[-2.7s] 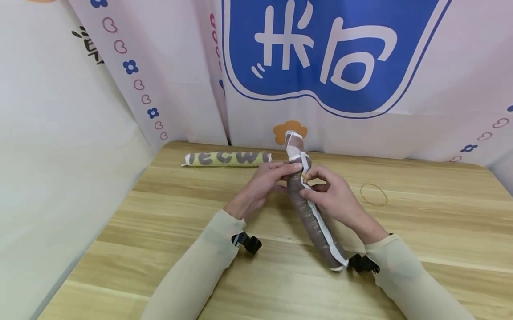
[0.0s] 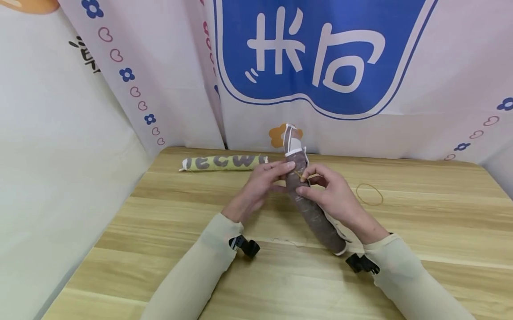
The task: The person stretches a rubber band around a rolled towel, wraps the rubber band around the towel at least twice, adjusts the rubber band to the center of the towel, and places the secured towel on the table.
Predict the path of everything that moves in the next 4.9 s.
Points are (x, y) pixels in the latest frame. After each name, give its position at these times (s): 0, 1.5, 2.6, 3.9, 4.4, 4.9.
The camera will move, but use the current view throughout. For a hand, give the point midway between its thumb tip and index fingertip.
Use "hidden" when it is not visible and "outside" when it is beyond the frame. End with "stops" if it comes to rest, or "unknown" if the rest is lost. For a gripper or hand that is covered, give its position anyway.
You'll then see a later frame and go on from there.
brown rolled towel with white trim: (305, 196) (302, 196) (297, 189) (298, 184) (295, 185) (298, 194)
right hand: (293, 185) (287, 191) (284, 193) (291, 184) (287, 194) (293, 182)

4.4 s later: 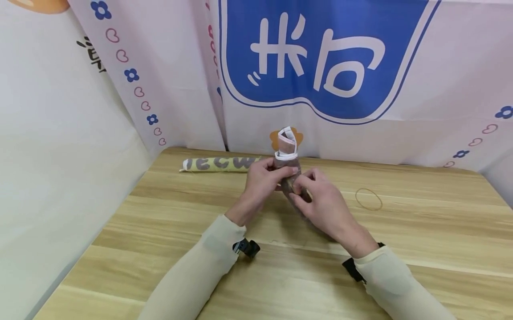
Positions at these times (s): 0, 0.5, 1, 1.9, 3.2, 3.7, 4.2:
brown rolled towel with white trim: (295, 187) (297, 195) (292, 204) (288, 201) (286, 202) (285, 208) (290, 210)
left hand: (286, 167) (290, 168) (290, 173) (283, 170) (286, 172) (290, 176) (291, 178)
right hand: (287, 195) (293, 184) (291, 193) (283, 185) (289, 185) (292, 192) (297, 189)

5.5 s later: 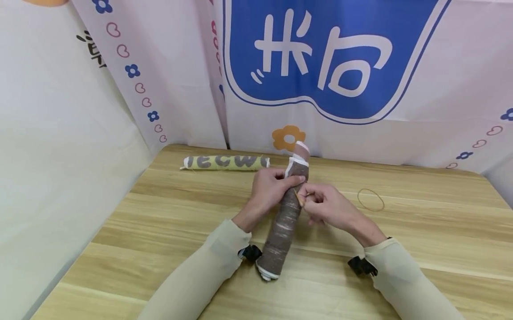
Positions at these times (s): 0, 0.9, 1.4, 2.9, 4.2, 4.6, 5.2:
brown rolled towel with white trim: (289, 212) (286, 205) (289, 201) (295, 197) (296, 195) stops
yellow rubber band: (299, 197) (293, 198) (298, 191) (295, 189) (292, 194) (300, 184) (298, 186)
left hand: (292, 181) (288, 174) (291, 176) (289, 168) stops
right hand: (297, 205) (283, 205) (288, 198) (287, 193) (286, 199) (293, 191) (289, 195)

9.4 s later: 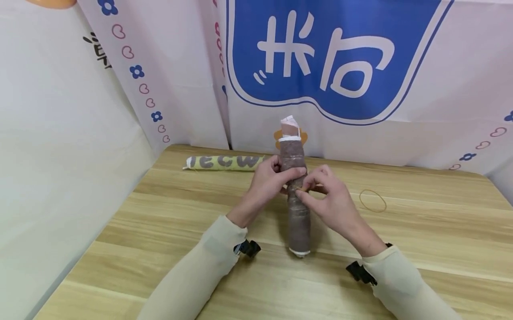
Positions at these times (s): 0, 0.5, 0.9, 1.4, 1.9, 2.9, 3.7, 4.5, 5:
brown rolled towel with white trim: (296, 188) (297, 181) (300, 181) (299, 186) (297, 184) (294, 187) (293, 184) (305, 165) (304, 165)
yellow rubber band: (300, 189) (301, 181) (304, 182) (301, 185) (301, 182) (295, 184) (294, 184) (309, 168) (308, 169)
right hand: (294, 190) (297, 185) (296, 186) (298, 192) (298, 185) (292, 188) (293, 185) (308, 175) (307, 176)

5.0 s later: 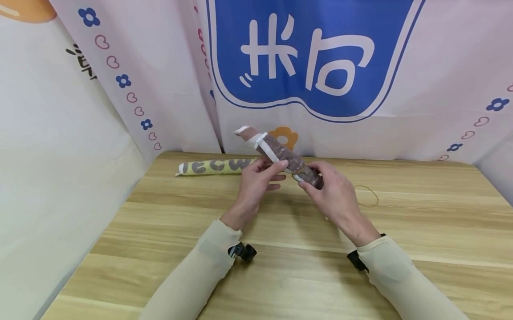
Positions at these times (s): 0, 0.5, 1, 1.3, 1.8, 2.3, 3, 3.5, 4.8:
brown rolled towel with white trim: (293, 164) (294, 163) (298, 160) (310, 155) (324, 148) (333, 148) (341, 152) (352, 155) (374, 165)
yellow rubber band: (297, 169) (298, 168) (303, 166) (315, 160) (329, 152) (341, 152) (350, 153) (362, 156) (381, 166)
left hand: (277, 160) (276, 161) (275, 158) (269, 155) (257, 153) (250, 153) (235, 158) (221, 162) (217, 167)
right hand: (297, 175) (297, 175) (303, 172) (313, 167) (330, 159) (340, 158) (349, 158) (360, 160) (379, 167)

